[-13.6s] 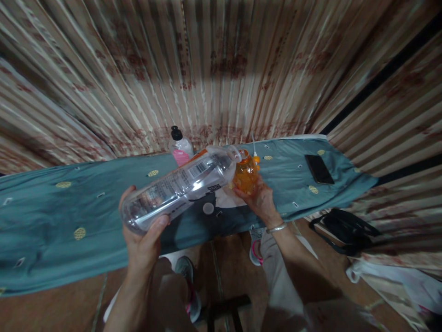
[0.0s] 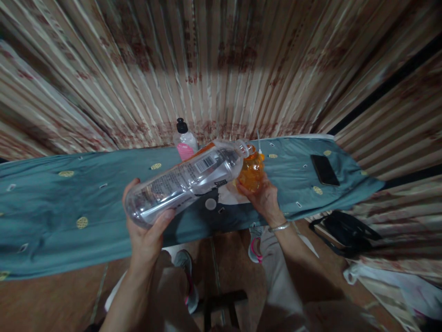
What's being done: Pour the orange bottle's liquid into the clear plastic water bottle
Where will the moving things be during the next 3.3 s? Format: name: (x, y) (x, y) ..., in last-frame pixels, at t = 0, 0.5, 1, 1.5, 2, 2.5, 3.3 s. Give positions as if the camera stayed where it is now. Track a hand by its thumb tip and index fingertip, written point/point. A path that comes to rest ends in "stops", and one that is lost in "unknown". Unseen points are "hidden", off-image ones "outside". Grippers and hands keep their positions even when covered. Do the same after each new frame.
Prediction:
large clear plastic water bottle: hidden hidden (197, 178) (196, 171) (194, 173) (191, 168) (182, 174)

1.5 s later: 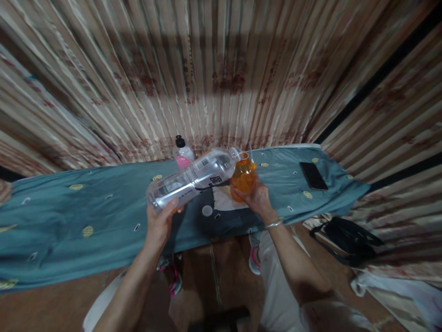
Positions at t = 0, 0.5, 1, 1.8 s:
large clear plastic water bottle: (192, 179) (190, 180) (188, 176) (180, 182)
left hand: (178, 196)/(163, 179) (172, 194)/(162, 180) (171, 193)/(158, 181) (163, 196)/(151, 182)

